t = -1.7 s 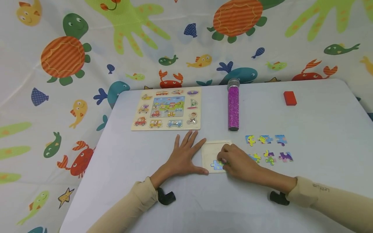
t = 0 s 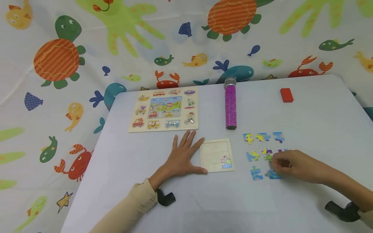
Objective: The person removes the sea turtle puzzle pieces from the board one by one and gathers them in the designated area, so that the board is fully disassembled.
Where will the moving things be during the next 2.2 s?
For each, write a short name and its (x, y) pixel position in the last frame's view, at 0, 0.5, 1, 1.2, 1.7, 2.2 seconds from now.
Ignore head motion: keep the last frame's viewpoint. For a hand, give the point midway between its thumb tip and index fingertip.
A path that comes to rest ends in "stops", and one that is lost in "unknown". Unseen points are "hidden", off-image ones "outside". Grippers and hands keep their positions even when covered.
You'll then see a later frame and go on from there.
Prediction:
pink, green and blue jigsaw piece: (226, 162) (226, 162) (226, 162) (226, 163) (225, 163) (254, 159)
right hand: (273, 173) (269, 177) (242, 166) (225, 164) (221, 163) (256, 159)

